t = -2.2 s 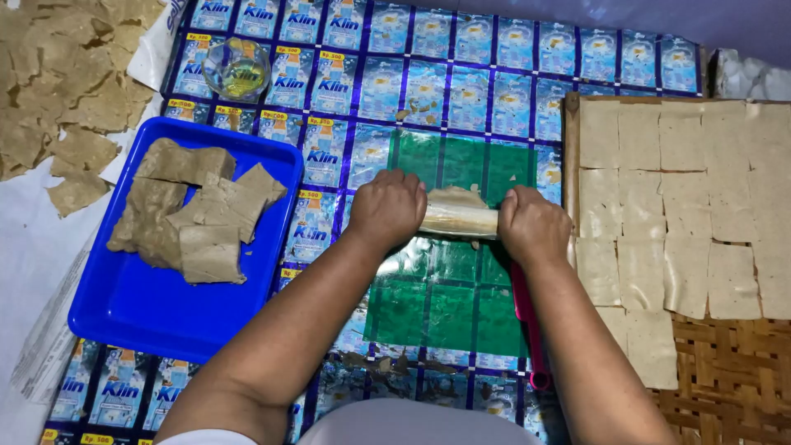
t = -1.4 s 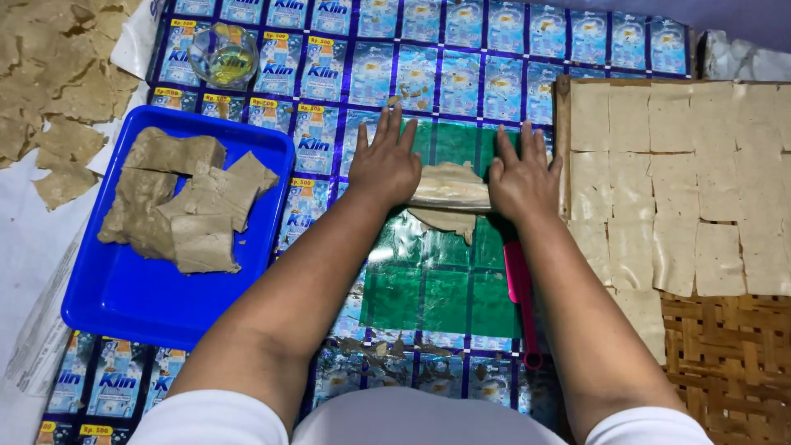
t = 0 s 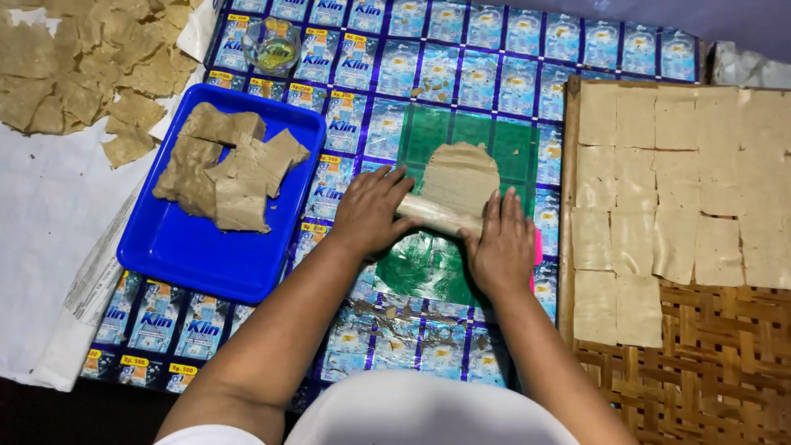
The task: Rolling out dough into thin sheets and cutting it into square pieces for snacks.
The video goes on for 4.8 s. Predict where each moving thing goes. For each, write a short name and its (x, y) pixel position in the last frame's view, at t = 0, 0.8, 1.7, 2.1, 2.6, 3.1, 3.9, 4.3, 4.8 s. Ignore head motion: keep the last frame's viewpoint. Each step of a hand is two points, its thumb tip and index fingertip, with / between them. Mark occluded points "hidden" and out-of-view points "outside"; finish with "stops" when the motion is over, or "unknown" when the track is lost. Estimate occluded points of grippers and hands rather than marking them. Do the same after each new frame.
wooden rolling pin: (439, 218) (441, 200) (453, 176) (457, 169) (440, 203) (435, 215) (434, 224) (432, 246) (446, 211)
left hand: (419, 221)/(410, 178) (409, 183)/(403, 156) (420, 128)/(414, 100) (423, 118)/(414, 81) (408, 188)/(406, 159) (409, 214)/(402, 180) (415, 227)/(396, 190) (406, 269)/(391, 227) (421, 192)/(409, 162)
right hand: (461, 230)/(495, 191) (477, 185)/(488, 157) (494, 132)/(497, 111) (495, 116)/(505, 92) (476, 191)/(497, 162) (468, 218)/(498, 184) (468, 236)/(501, 200) (458, 287)/(493, 246) (475, 195)/(503, 170)

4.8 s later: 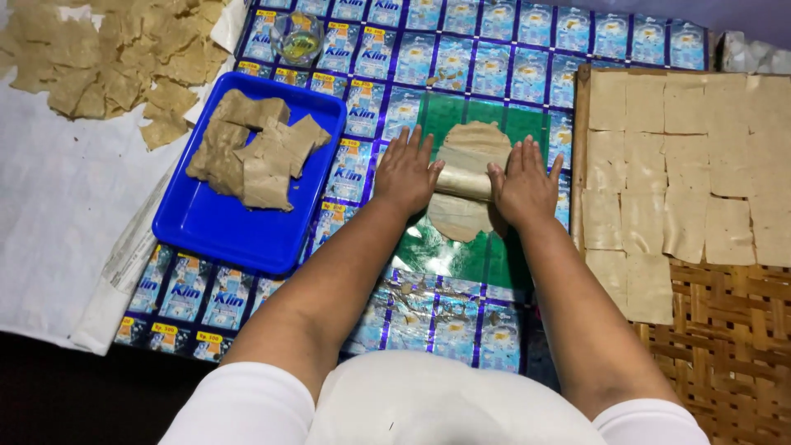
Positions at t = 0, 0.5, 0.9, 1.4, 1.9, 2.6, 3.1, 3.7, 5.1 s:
wooden rolling pin: (463, 183) (446, 196) (457, 166) (468, 152) (468, 172) (454, 195) (459, 174) (453, 198) (469, 162)
left hand: (440, 162)/(428, 134) (411, 211)/(414, 173) (430, 162)/(423, 123) (450, 146)/(433, 106) (430, 184)/(432, 148) (433, 173)/(427, 142) (430, 134)/(425, 100) (429, 181)/(421, 150) (439, 109)/(425, 80)
right hand: (493, 166)/(521, 143) (483, 217)/(509, 180) (493, 163)/(521, 135) (501, 132)/(514, 108) (515, 246)/(527, 212) (487, 186)/(510, 158) (489, 142)/(509, 111) (481, 195)/(511, 160) (524, 109)/(538, 84)

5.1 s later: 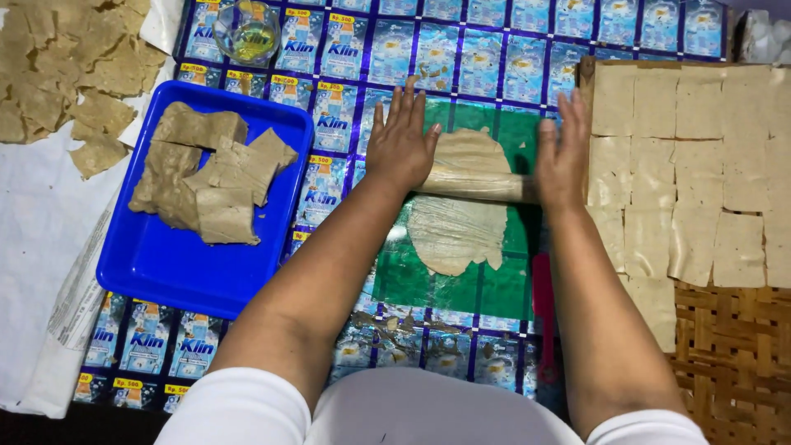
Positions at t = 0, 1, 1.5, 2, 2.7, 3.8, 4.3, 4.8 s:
wooden rolling pin: (472, 184) (403, 185) (395, 196) stops
pink plastic spatula: (544, 307) (533, 347) (484, 377) (474, 351) (477, 254) (425, 353) (421, 331) (427, 276)
left hand: (437, 127)/(421, 91) (384, 237)/(365, 212) (380, 249)/(366, 220) stops
right hand: (533, 127)/(548, 97) (529, 317)/(555, 291) (490, 317)/(509, 302) (488, 294)/(498, 278) (492, 222)/(501, 207) (443, 314)/(458, 305) (447, 292)/(459, 283) (454, 243)/(466, 236)

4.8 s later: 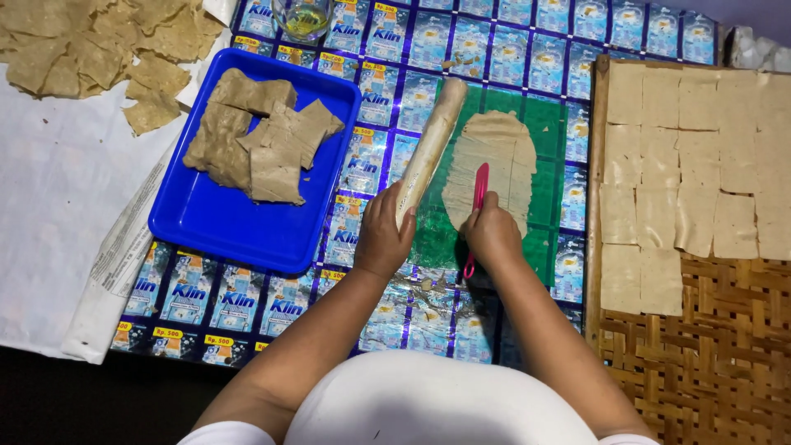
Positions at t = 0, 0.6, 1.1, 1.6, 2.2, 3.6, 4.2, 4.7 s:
pink plastic spatula: (477, 213) (541, 163) (590, 161) (559, 151) (550, 170) (545, 238) (554, 202) (558, 123)
tan dough sheet: (492, 171) (492, 171) (492, 171) (492, 171) (492, 171) (492, 171) (483, 172) (475, 160)
right hand: (476, 211)/(487, 205) (544, 166)/(548, 159) (583, 161)/(581, 163) (553, 150)/(551, 152) (543, 172)/(544, 168) (543, 244)/(538, 221) (545, 196)/(541, 185) (542, 118)/(537, 114)

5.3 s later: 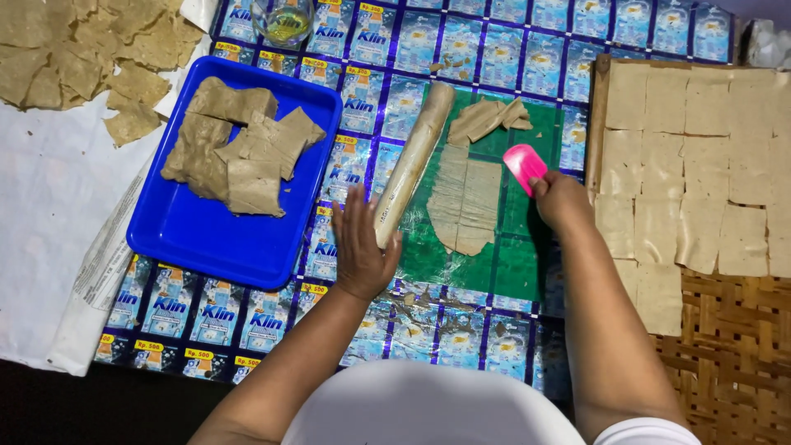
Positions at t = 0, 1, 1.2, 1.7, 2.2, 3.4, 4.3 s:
wooden rolling pin: (413, 163) (426, 165) (426, 165) (426, 165) (426, 165) (426, 165) (442, 158)
pink plastic spatula: (538, 185) (532, 233) (543, 231) (543, 231) (543, 231) (543, 231) (562, 226)
cut rectangular dough piece: (481, 194) (467, 215) (498, 229) (608, 289) (729, 301) (731, 308) (731, 308)
left hand: (393, 228)/(368, 193) (446, 183)/(468, 194) (496, 199)/(509, 217) (605, 259)/(613, 261) (729, 273)/(740, 261) (756, 284)/(753, 274) (439, 226)/(448, 212)
right hand: (533, 179)/(543, 179) (531, 258)/(545, 235) (562, 252)/(547, 241) (683, 310)/(649, 286) outside/(778, 320) outside (600, 260)/(580, 228)

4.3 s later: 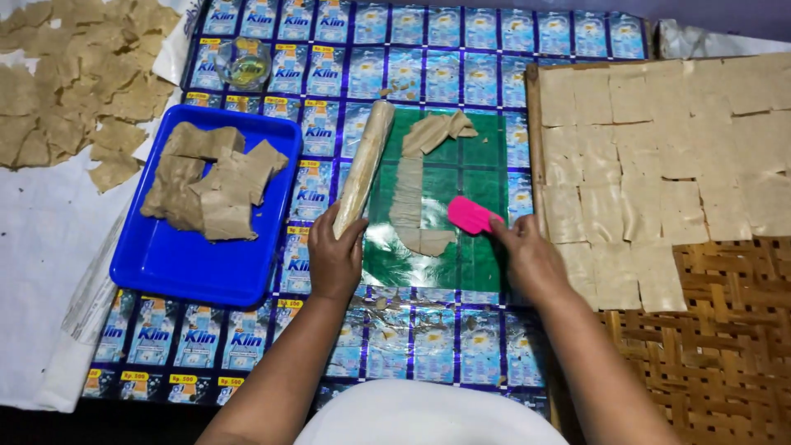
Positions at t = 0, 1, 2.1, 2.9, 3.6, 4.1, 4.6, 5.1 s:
wooden rolling pin: (362, 173) (333, 161) (333, 161) (333, 161) (345, 163) (432, 151) (429, 148) (430, 157)
pink plastic spatula: (489, 225) (498, 175) (473, 143) (460, 185) (415, 259) stops
tan dough sheet: (413, 171) (434, 148) (436, 148) (443, 149) (430, 151) stops
left hand: (359, 236)/(364, 221) (380, 219)/(379, 186) (418, 148)/(417, 130) (425, 167)/(428, 137) (352, 187)/(336, 151) (430, 147)/(423, 118) (405, 119)/(396, 93) (405, 134)/(397, 107)
right hand: (515, 250)/(492, 222) (498, 179)/(493, 181) (476, 140)/(475, 133) (470, 211)/(458, 180) (424, 258)/(420, 246) (468, 133)/(471, 129) (463, 124)/(475, 94) (465, 142)/(479, 113)

